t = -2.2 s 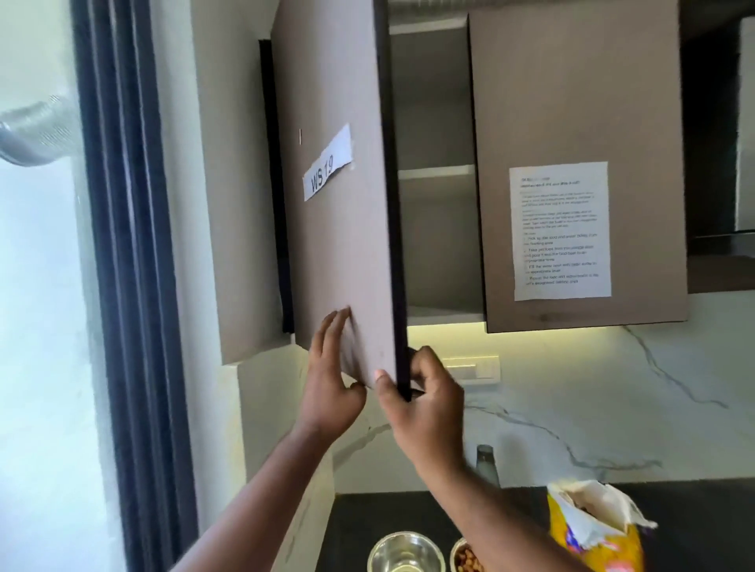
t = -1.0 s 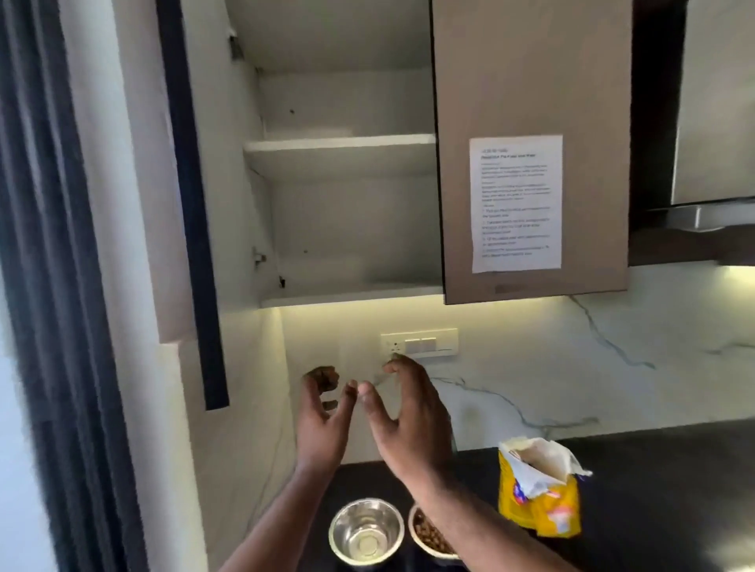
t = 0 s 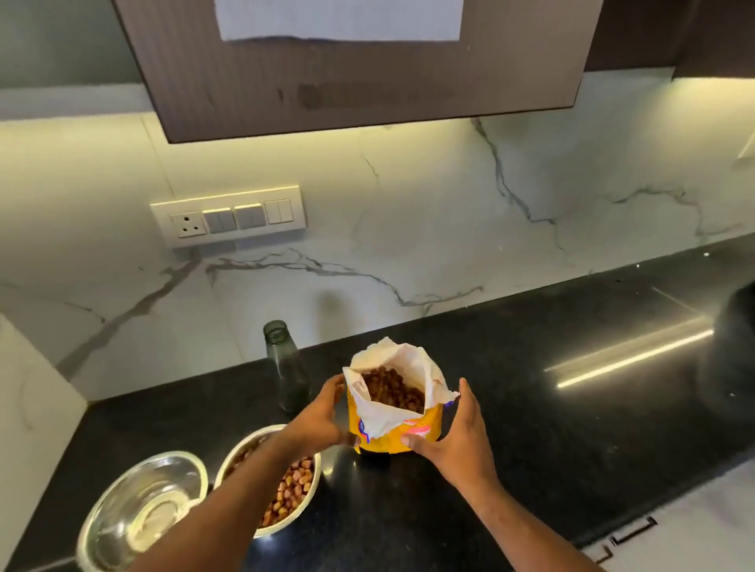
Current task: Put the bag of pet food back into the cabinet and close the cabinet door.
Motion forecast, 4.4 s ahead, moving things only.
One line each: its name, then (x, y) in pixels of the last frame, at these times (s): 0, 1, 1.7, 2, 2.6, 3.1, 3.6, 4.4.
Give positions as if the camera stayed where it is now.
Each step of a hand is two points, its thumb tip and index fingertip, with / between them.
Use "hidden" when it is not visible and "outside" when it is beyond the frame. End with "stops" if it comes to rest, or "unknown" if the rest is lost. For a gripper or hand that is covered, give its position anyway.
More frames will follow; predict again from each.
yellow pet food bag: (395, 403) (394, 395) (335, 347) (205, 290) outside outside outside outside
left hand: (361, 448)/(347, 379) (369, 434)/(367, 383) (289, 397)/(301, 339) (172, 345)/(176, 267) outside outside outside outside
right hand: (402, 437)/(463, 376) (401, 440)/(416, 392) (357, 398)/(357, 362) (251, 341)/(250, 275) outside outside outside outside

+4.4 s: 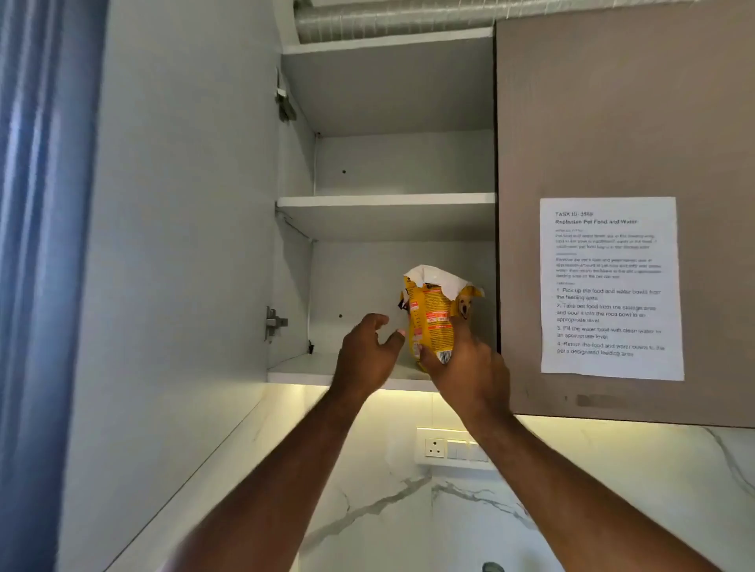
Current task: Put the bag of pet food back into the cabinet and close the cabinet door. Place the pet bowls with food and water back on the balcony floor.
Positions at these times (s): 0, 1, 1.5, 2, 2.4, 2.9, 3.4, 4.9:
brown cabinet door labeled WS 19: (186, 218) (228, 163) (236, 167) (343, 191) (372, 210) (377, 217) (378, 227) hidden
yellow pet food bag: (436, 315) (428, 289) (428, 289) hidden hidden hidden hidden hidden
left hand: (402, 329)/(385, 317) (40, 294)/outside (34, 324)/(116, 274) (323, 365)/(317, 314) (392, 366)/(378, 327) (418, 361)/(399, 328) (413, 373)/(395, 341) outside
right hand: (420, 342)/(449, 322) (171, 252)/(277, 208) (66, 289)/(195, 207) (423, 339)/(440, 281) (465, 360)/(485, 307) (465, 352)/(482, 306) (448, 372)/(476, 329) outside

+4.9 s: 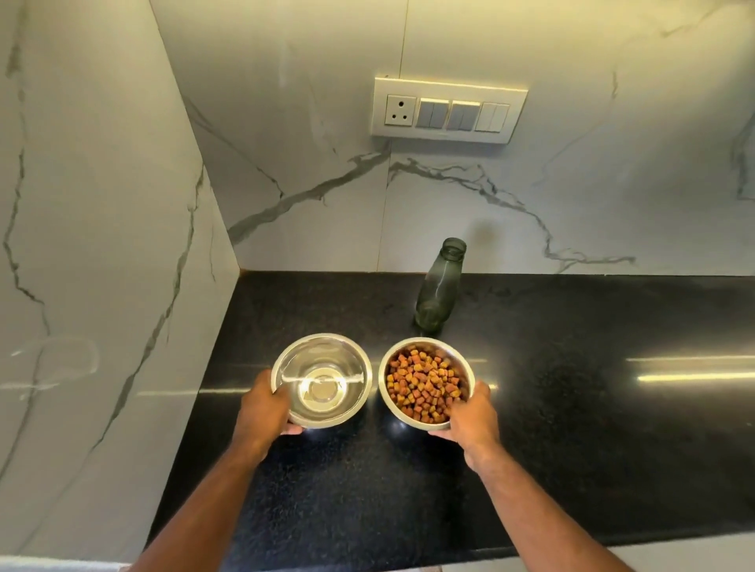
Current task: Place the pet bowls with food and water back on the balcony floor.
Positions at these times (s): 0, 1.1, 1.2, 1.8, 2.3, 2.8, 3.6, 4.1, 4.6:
steel bowl of water: (321, 380) (268, 491) (245, 535) outside outside outside outside outside outside
steel bowl of kibble: (426, 382) (401, 432) (388, 449) outside outside outside outside outside outside
left hand: (293, 384)/(290, 376) (228, 529)/(216, 511) outside/(187, 562) outside unknown
right hand: (455, 408)/(462, 385) (436, 439)/(433, 418) (425, 453)/(421, 432) outside outside outside outside outside outside

